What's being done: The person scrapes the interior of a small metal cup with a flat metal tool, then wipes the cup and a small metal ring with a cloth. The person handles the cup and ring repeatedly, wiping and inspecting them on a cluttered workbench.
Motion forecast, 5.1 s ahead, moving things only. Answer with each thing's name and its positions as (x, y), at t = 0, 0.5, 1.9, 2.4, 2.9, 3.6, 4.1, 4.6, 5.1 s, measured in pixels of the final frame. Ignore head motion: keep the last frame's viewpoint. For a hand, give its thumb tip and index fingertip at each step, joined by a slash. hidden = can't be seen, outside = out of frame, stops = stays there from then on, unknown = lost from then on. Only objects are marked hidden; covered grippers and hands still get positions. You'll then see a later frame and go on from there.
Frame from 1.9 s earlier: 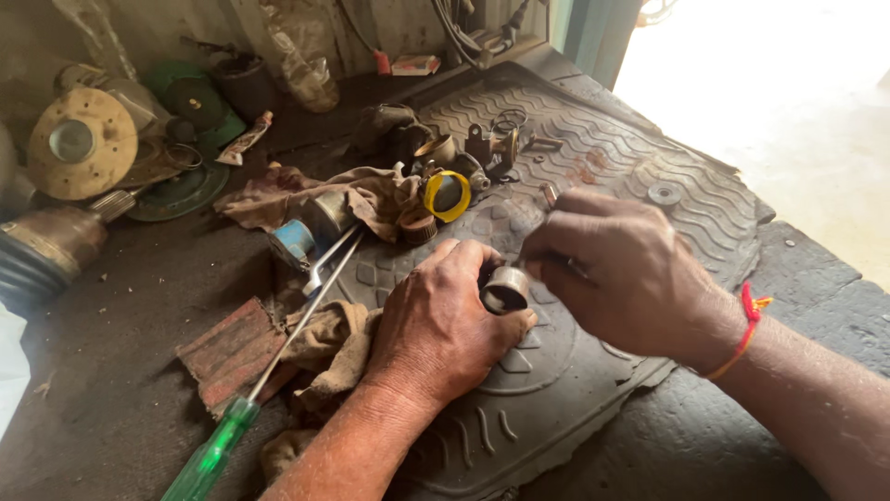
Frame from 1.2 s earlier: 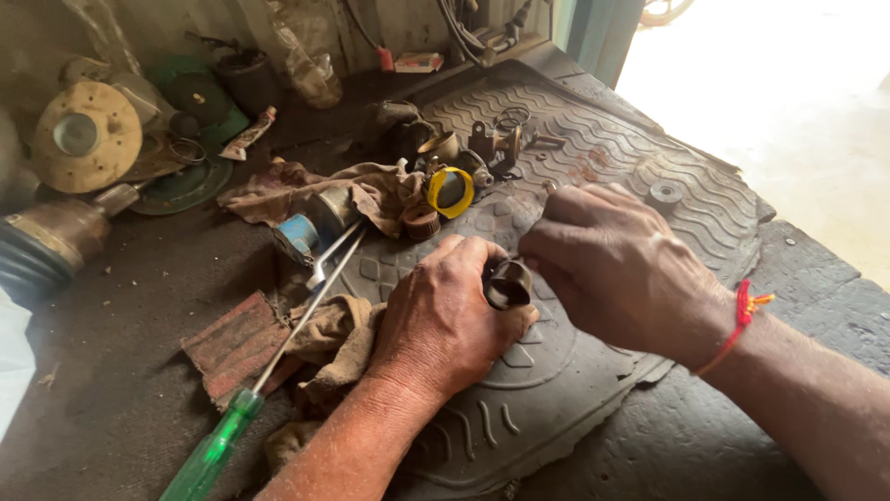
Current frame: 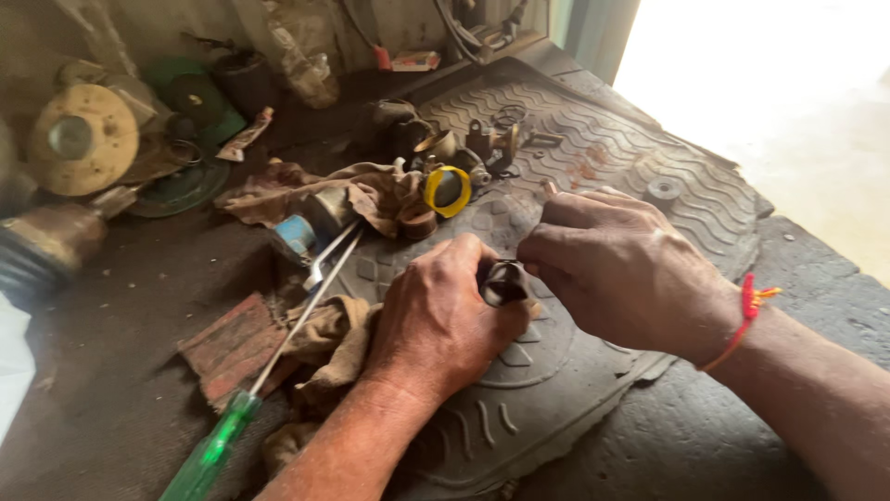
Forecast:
small metal cup: (505, 283) (504, 282) (504, 281) (501, 281) (499, 279) (496, 278) (494, 279) (485, 278) (490, 285)
left hand: (518, 291)/(487, 272) (538, 309)/(485, 281) (529, 295)/(487, 274) (526, 292)/(485, 270) (519, 296)/(485, 276) (525, 293)/(484, 275) (519, 294)/(481, 272) (515, 305)/(476, 276) (506, 303)/(469, 282)
right hand: (524, 273)/(521, 265) (540, 271)/(545, 260) (540, 269)/(540, 258) (523, 272)/(529, 270) (529, 273)/(532, 269) (537, 271)/(540, 265) (531, 276)/(533, 268) (535, 272)/(544, 259) (526, 282)/(527, 269)

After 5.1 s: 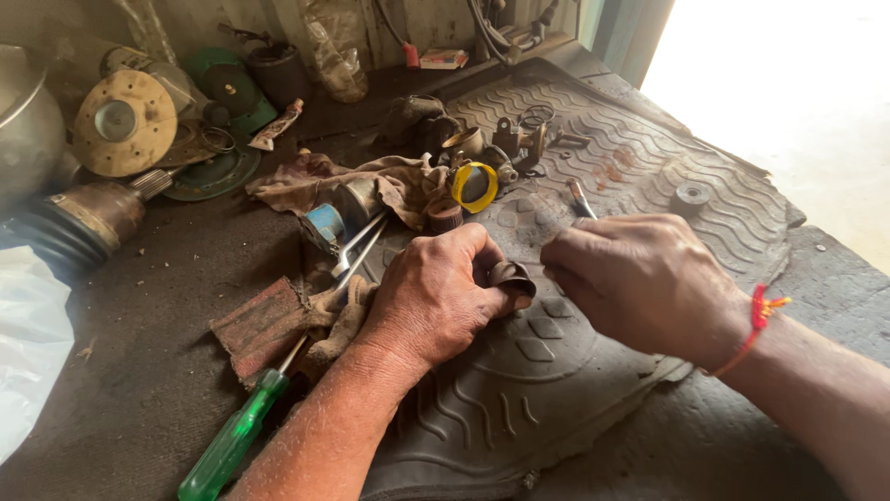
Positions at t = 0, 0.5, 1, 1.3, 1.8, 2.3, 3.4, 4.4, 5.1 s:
small metal cup: (512, 281) (513, 281) (512, 279) (512, 278) (513, 284) (513, 281) (503, 283) (390, 192) (437, 209)
flat metal scraper blade: (534, 266) (518, 284) (518, 284) (518, 284) (519, 276) (518, 259) (515, 272) (571, 262) (571, 262)
tan wiping cloth: (338, 323) (338, 323) (338, 323) (338, 323) (338, 323) (338, 323) (338, 323) (367, 417) (482, 303)
left hand: (527, 299)/(491, 277) (525, 299)/(492, 268) (519, 297)/(496, 270) (521, 300)/(496, 271) (525, 305)/(492, 275) (526, 300)/(491, 270) (520, 305)/(501, 263) (367, 158)/(399, 156) (409, 166)/(447, 179)
right hand: (549, 278)/(550, 266) (545, 290)/(538, 276) (545, 277)/(538, 266) (547, 280)/(538, 264) (545, 277)/(541, 263) (541, 273)/(541, 263) (539, 285)/(538, 269) (407, 370)/(403, 343) (506, 251)/(493, 243)

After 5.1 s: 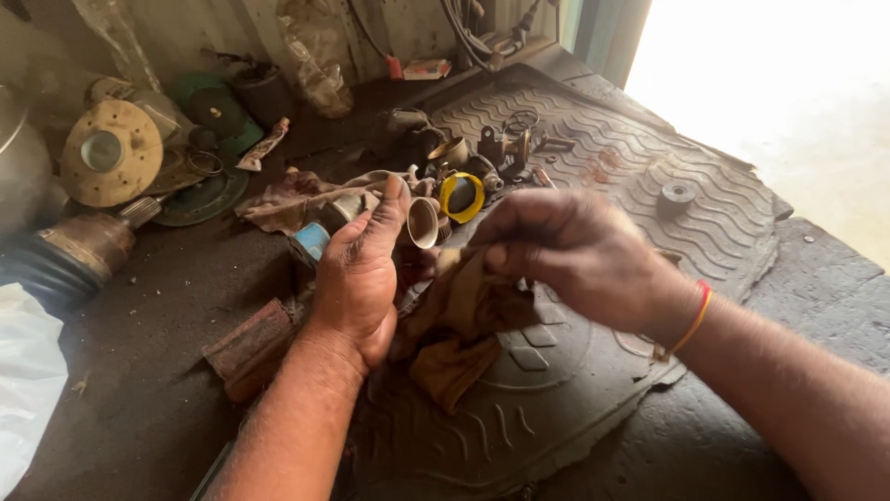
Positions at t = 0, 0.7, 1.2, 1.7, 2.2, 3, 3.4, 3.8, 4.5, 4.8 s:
small metal cup: (420, 223) (371, 208) (381, 218) (420, 230) (468, 245) (485, 202) (463, 231) (467, 218) (468, 229) (468, 230)
tan wiping cloth: (459, 320) (421, 304) (454, 285) (454, 281) (476, 310) (484, 298) (463, 304) (470, 307) (467, 303) (456, 309)
left hand: (388, 183)/(428, 192) (331, 170)/(370, 189) (352, 161)/(370, 225) (421, 197)/(459, 225) (450, 191)/(459, 220) (474, 205)/(483, 199) (447, 200)/(466, 224) (438, 189)/(459, 211) (439, 207)/(460, 218) (458, 231)/(464, 209)
right hand: (489, 261)/(476, 253) (458, 346)/(475, 319) (556, 187)/(548, 208) (468, 320)/(445, 272) (510, 252)/(485, 186) (527, 230)/(491, 147) (513, 270)/(468, 169) (518, 244)/(485, 153) (524, 253)/(484, 163) (532, 222)/(484, 164)

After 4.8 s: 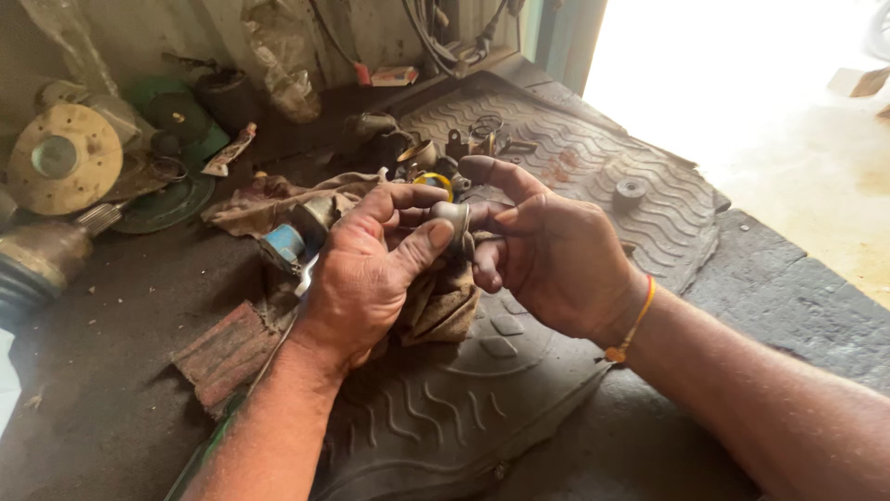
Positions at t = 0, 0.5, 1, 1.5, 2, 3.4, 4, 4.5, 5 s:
small metal cup: (451, 227) (367, 158) (504, 254) (492, 261) (468, 275) stops
tan wiping cloth: (441, 299) (386, 339) (431, 376) (431, 376) (431, 376) (414, 206) (518, 230) (517, 225) (449, 246)
small dark metal ring: (629, 192) (629, 192) (629, 192) (641, 185) (653, 178) (505, 235) hidden hidden (503, 222)
left hand: (442, 226)/(446, 205) (315, 174)/(339, 149) (500, 270)/(493, 244) (483, 287)/(477, 215) (434, 290)/(403, 237) (379, 167)/(404, 192) (498, 194)/(506, 220) (510, 215)/(495, 210) (410, 177)/(446, 213)
right hand: (511, 216)/(465, 163) (427, 367)/(404, 338) (642, 180)/(652, 158) (641, 179)/(647, 179) (646, 169)/(659, 161) (522, 227)/(491, 217) (515, 246)/(489, 214) (506, 236)/(501, 185) (524, 222)/(510, 192)

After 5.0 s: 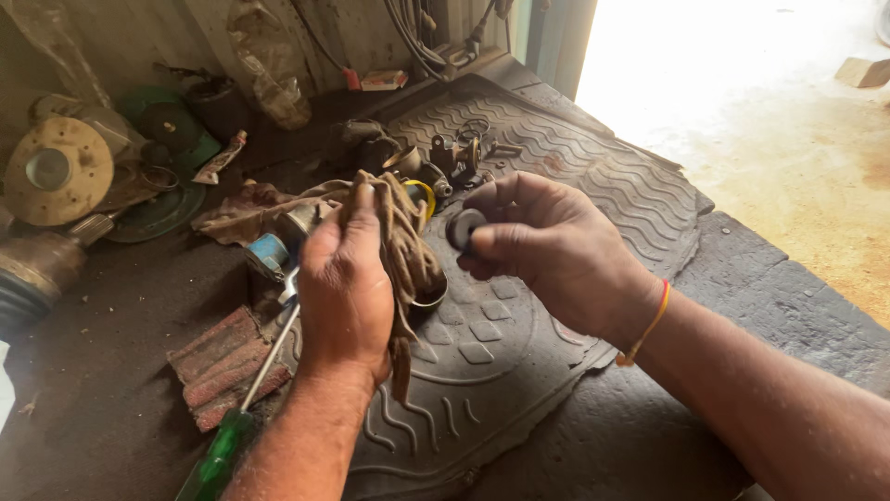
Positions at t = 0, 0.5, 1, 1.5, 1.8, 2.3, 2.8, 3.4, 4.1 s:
tan wiping cloth: (403, 257) (440, 238) (403, 251) (444, 234) (420, 239) (578, 308) (579, 302) (576, 301) (576, 312)
left hand: (368, 187)/(409, 221) (451, 227)/(449, 205) (374, 201)/(397, 201) (458, 217)/(462, 214) (410, 190)/(416, 207) (574, 330)/(565, 310) (568, 319)/(561, 300) (573, 315)/(564, 299) (578, 317)/(551, 310)
right hand: (486, 229)/(474, 198) (492, 224)/(446, 203) (497, 217)/(447, 195) (489, 218)/(450, 193) (503, 207)/(475, 191) (761, 174)/(742, 187) (764, 230)/(737, 234) (790, 201)/(785, 199) (752, 249)/(738, 250)

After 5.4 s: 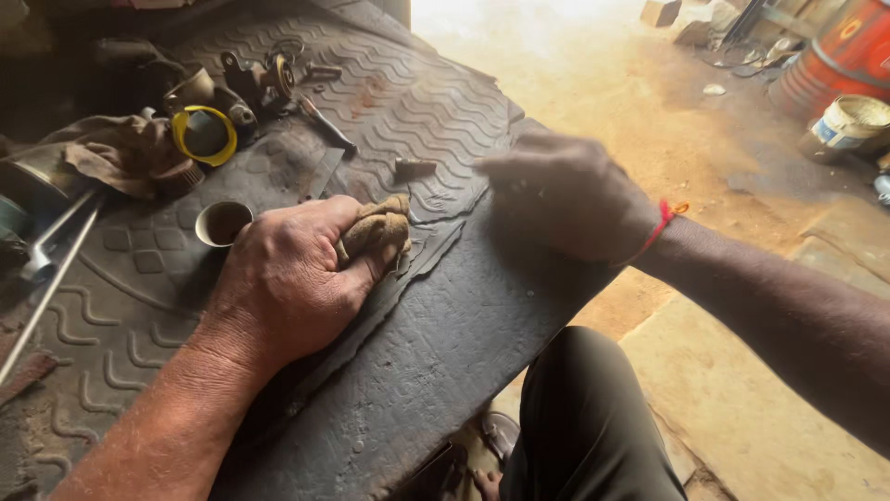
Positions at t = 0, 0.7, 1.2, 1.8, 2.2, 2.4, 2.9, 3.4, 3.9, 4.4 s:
tan wiping cloth: (377, 230) (370, 228) (366, 227) (358, 213) (382, 184) (389, 191) (334, 238) (374, 242) (376, 250) (362, 271)
small dark metal ring: hidden hidden hidden (492, 123) (449, 160) (431, 175) (375, 224) (389, 208) (434, 169) (339, 166)
left hand: (387, 234)/(368, 241) (387, 239)/(363, 237) (384, 233)/(361, 231) (363, 204)/(360, 200) (394, 205)/(388, 152) (393, 188)/(395, 161) (310, 165)/(345, 180) (371, 180)/(373, 213) (390, 202)/(334, 167) (331, 183)/(347, 163)
right hand: (499, 159)/(498, 164) (523, 139)/(521, 152) (528, 151)/(523, 148) (517, 122)/(496, 101) (410, 180)/(382, 180) (409, 188)/(372, 179) (401, 222)/(373, 204) (395, 224)/(384, 205) (446, 187)/(446, 158) (392, 224)/(396, 184)

